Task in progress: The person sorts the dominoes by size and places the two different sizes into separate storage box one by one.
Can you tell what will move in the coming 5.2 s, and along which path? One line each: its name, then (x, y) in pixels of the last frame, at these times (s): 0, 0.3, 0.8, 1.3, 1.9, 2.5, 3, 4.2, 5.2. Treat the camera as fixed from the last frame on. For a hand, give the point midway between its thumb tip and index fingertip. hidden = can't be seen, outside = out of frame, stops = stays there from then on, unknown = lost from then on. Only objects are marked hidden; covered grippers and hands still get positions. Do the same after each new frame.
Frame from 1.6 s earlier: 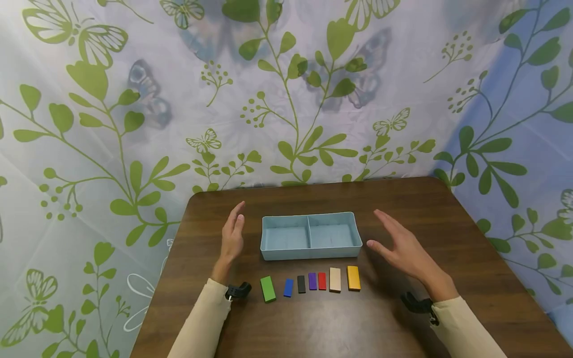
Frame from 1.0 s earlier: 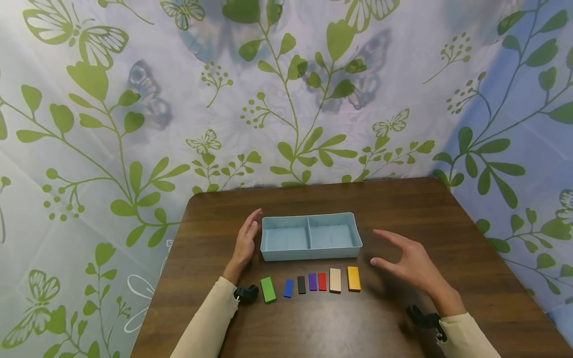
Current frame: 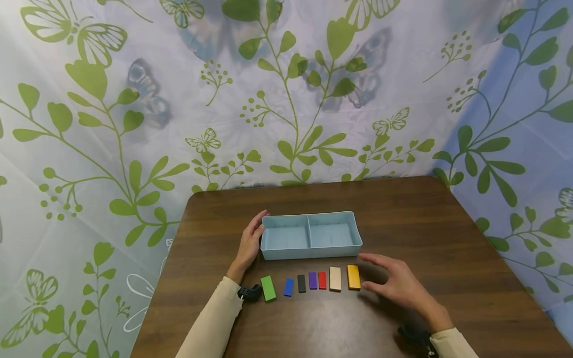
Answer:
yellow domino: (354, 276) (354, 276) (354, 276) (353, 277) (356, 270) (357, 258) (350, 242) (326, 230) (315, 233)
right hand: (365, 272) (362, 275) (359, 277) (359, 277) (363, 272) (364, 260) (357, 244) (330, 230) (319, 232)

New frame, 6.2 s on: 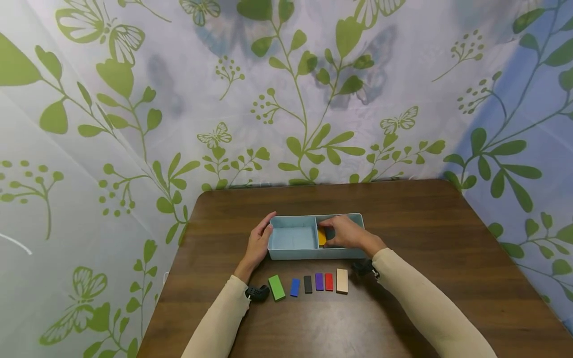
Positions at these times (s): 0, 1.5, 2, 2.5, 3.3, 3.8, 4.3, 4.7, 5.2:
right hand: (324, 236) (335, 224) (342, 233) (349, 245) (349, 261) (345, 270) (342, 274) (342, 272) (345, 269)

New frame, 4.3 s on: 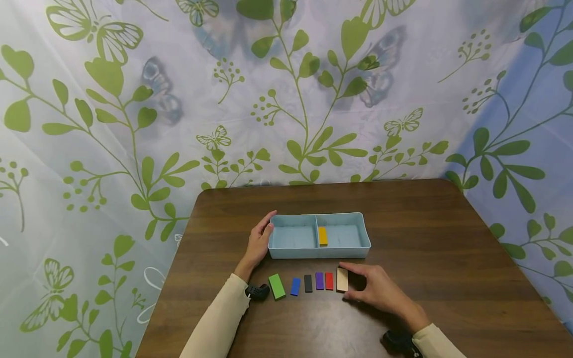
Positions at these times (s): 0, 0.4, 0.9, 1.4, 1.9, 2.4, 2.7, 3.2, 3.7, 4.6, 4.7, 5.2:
beige wooden domino: (343, 279) (343, 279) (345, 275) (347, 267) (351, 250) (350, 236) (345, 233) (339, 230) (337, 230) (334, 232) stops
right hand: (346, 281) (346, 279) (350, 276) (351, 268) (357, 252) (355, 237) (350, 233) (343, 231) (340, 230) (336, 232) stops

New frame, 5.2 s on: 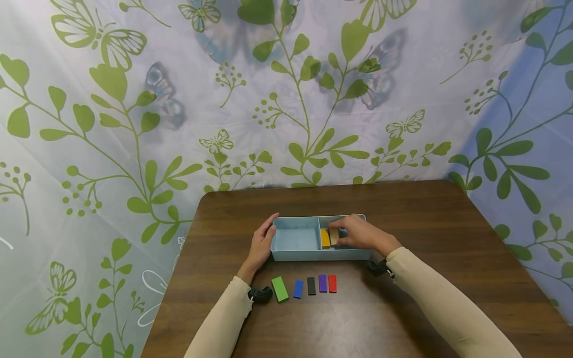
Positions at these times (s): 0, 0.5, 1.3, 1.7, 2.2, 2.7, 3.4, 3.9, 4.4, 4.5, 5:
right hand: (336, 236) (335, 238) (335, 237) (338, 235) (338, 235) (334, 246) (319, 266) (307, 274) (297, 279) (295, 280) (289, 283)

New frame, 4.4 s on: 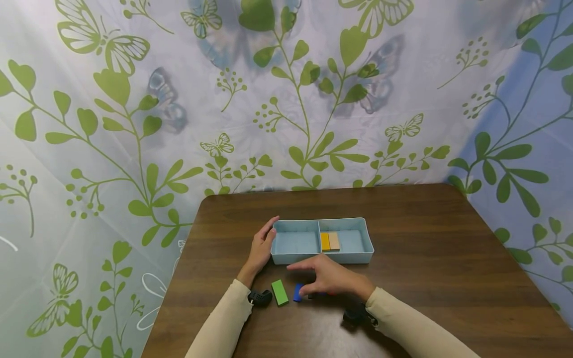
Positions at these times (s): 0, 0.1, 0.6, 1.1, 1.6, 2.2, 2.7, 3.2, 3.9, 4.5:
green domino: (279, 292) (279, 292) (279, 292) (279, 292) (279, 292) (279, 292) (280, 291) (285, 285) (297, 274) (310, 260)
right hand: (297, 282) (295, 284) (288, 286) (285, 287) (283, 289) (282, 291) (283, 290) (289, 284) (301, 274) (315, 260)

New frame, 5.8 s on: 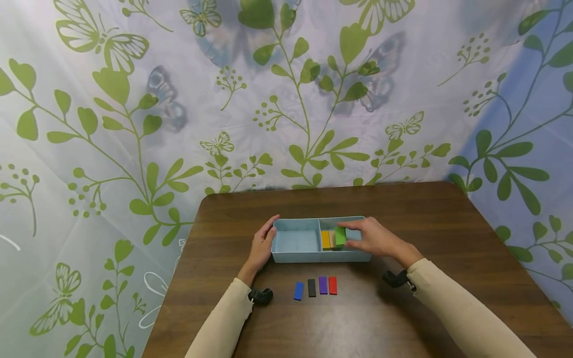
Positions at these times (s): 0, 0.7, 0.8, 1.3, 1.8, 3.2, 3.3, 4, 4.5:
left hand: (281, 223) (280, 223) (280, 223) (281, 223) (281, 223) (276, 224) (276, 226) (299, 266) (301, 281)
right hand: (345, 235) (347, 237) (347, 237) (345, 239) (346, 239) (353, 219) (358, 215) (375, 216) (370, 218)

